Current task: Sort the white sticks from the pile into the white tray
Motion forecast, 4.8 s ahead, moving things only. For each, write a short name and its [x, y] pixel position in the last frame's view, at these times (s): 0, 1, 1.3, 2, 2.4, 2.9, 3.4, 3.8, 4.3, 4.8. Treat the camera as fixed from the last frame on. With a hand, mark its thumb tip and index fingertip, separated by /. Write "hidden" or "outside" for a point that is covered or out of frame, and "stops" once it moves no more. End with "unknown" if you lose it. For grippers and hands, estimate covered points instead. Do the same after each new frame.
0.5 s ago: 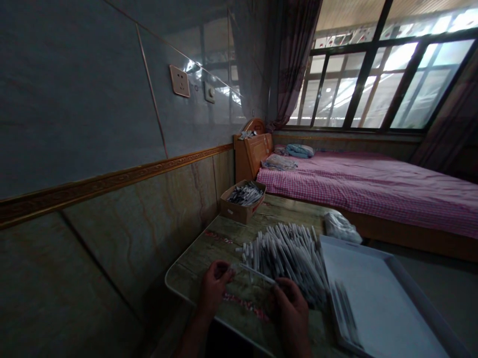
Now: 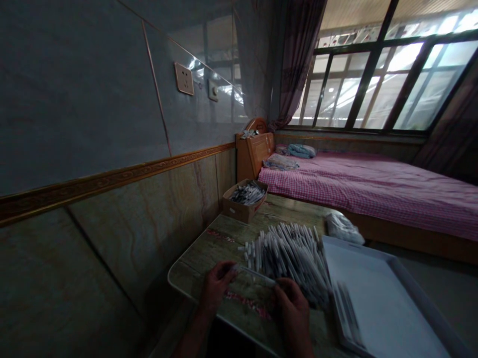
white pen-like stick: [257, 275] [249, 282] [249, 283] [312, 281] [381, 301] [310, 307] [286, 293] [279, 292] [275, 298] [273, 301]
left hand: [237, 269]/[234, 265] [234, 268]/[234, 269] [235, 271]/[234, 271] [258, 285]/[256, 279] [258, 293]/[263, 290] [258, 279]/[264, 282] [252, 302]/[259, 303] [258, 292]/[260, 283] [260, 297]/[259, 292] [257, 299]/[263, 294]
right hand: [274, 286]/[275, 284] [267, 290]/[260, 291] [268, 289]/[261, 292] [327, 287]/[318, 280] [383, 310]/[375, 296] [326, 333]/[317, 319] [303, 305]/[297, 301] [299, 307]/[294, 301] [297, 311]/[290, 307] [296, 314]/[290, 308]

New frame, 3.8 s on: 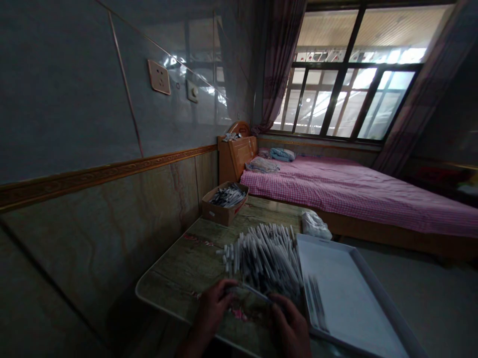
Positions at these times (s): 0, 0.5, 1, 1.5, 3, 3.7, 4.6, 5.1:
white pen-like stick: [255, 291] [250, 298] [248, 301] [251, 303] [249, 318] [339, 299] [322, 301] [319, 298]
left hand: [234, 295]/[237, 285] [236, 299]/[235, 295] [233, 302]/[239, 296] [235, 300]/[241, 297] [238, 310]/[240, 316] [232, 291]/[237, 281] [236, 292]/[238, 290] [236, 292]/[239, 290]
right hand: [272, 304]/[269, 299] [269, 307]/[265, 304] [269, 310]/[264, 306] [272, 313]/[268, 308] [258, 329]/[267, 343] [343, 305]/[343, 313] [327, 302]/[321, 293] [325, 297]/[321, 289]

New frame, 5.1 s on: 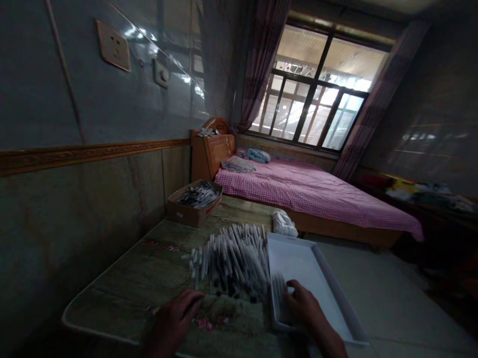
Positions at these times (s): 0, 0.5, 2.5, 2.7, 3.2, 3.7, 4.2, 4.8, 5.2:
white pen-like stick: hidden hidden [189, 289] [177, 283] [183, 280] [178, 291] [170, 297] hidden hidden
left hand: [201, 300]/[205, 298] [190, 294]/[195, 290] [187, 283]/[188, 278] [176, 288]/[179, 281] [180, 292]/[183, 282] [179, 289]/[183, 280] [174, 292]/[180, 284] [157, 291]/[170, 285] [155, 306]/[170, 302]
right hand: [289, 293]/[286, 285] [242, 308]/[235, 300] [205, 314]/[203, 324] [214, 300]/[210, 301] [219, 288]/[215, 292] [219, 300]/[216, 310] [226, 302]/[222, 304] [224, 305]/[220, 304] [215, 319]/[209, 322]

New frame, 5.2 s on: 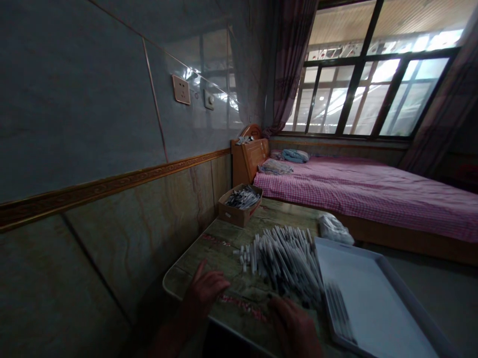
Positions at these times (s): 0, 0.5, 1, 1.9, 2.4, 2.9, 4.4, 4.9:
white pen-like stick: hidden hidden [236, 284] [258, 291] [258, 288] stops
left hand: [219, 288]/[230, 287] [239, 309]/[248, 309] [231, 284]/[242, 285] [242, 277]/[239, 276] [252, 281]/[248, 277] [257, 282]/[254, 280] [264, 282]/[259, 282] [264, 281]/[259, 282]
right hand: [269, 311]/[264, 313] [246, 335]/[240, 334] [243, 312]/[241, 312] [284, 302]/[276, 297] [277, 297]/[271, 297] [281, 292]/[277, 289] stops

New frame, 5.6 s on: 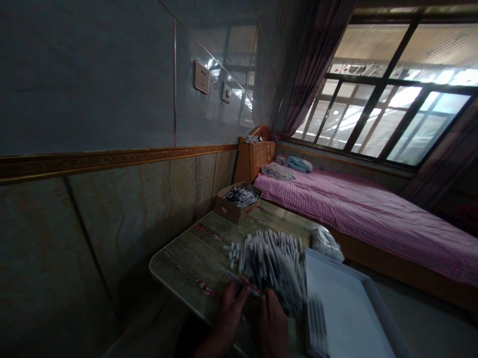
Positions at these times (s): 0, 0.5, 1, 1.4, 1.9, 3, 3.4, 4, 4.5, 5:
white pen-like stick: [242, 282] [242, 283] [241, 282] [242, 282] [242, 283] [244, 283] [246, 281] [257, 275] [248, 280] [241, 283]
left hand: [251, 285]/[248, 284] [251, 285]/[248, 285] [250, 285]/[248, 285] [249, 284]/[248, 284] [251, 285]/[249, 286] [252, 286]/[250, 288] [253, 290]/[250, 284] [229, 265]/[228, 262] [226, 271]/[225, 269] [225, 275]/[224, 272]
right hand: [264, 301]/[259, 304] [262, 302]/[257, 308] [259, 298]/[255, 307] [258, 300]/[255, 307] [259, 298]/[254, 309] [257, 308]/[254, 304] [261, 297]/[256, 305] [268, 291]/[262, 291] [264, 296]/[260, 290] [263, 298]/[259, 292]

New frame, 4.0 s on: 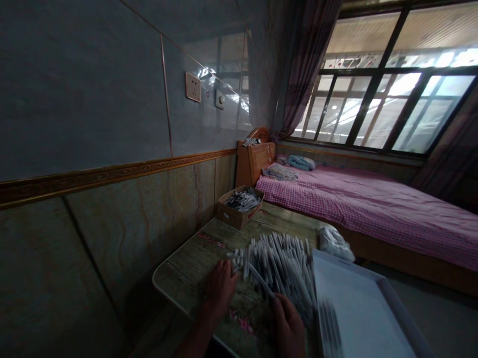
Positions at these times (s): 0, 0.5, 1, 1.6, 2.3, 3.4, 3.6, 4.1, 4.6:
white pen-like stick: [262, 282] [253, 288] [246, 292] [247, 293] [244, 296] [243, 303] [329, 320] [345, 331] [342, 330]
left hand: [234, 273]/[232, 270] [230, 279]/[230, 277] [229, 284]/[229, 281] [226, 289]/[229, 285] [230, 290]/[229, 286] [230, 288]/[232, 278] [229, 283]/[232, 277] [235, 292]/[235, 287] [235, 292]/[235, 288]
right hand: [274, 299]/[269, 298] [271, 304]/[267, 297] [270, 307]/[265, 300] [270, 307]/[264, 301] [266, 310]/[260, 303] [265, 329]/[259, 332] [326, 325]/[317, 319] [359, 344]/[352, 342] [353, 339]/[350, 343]

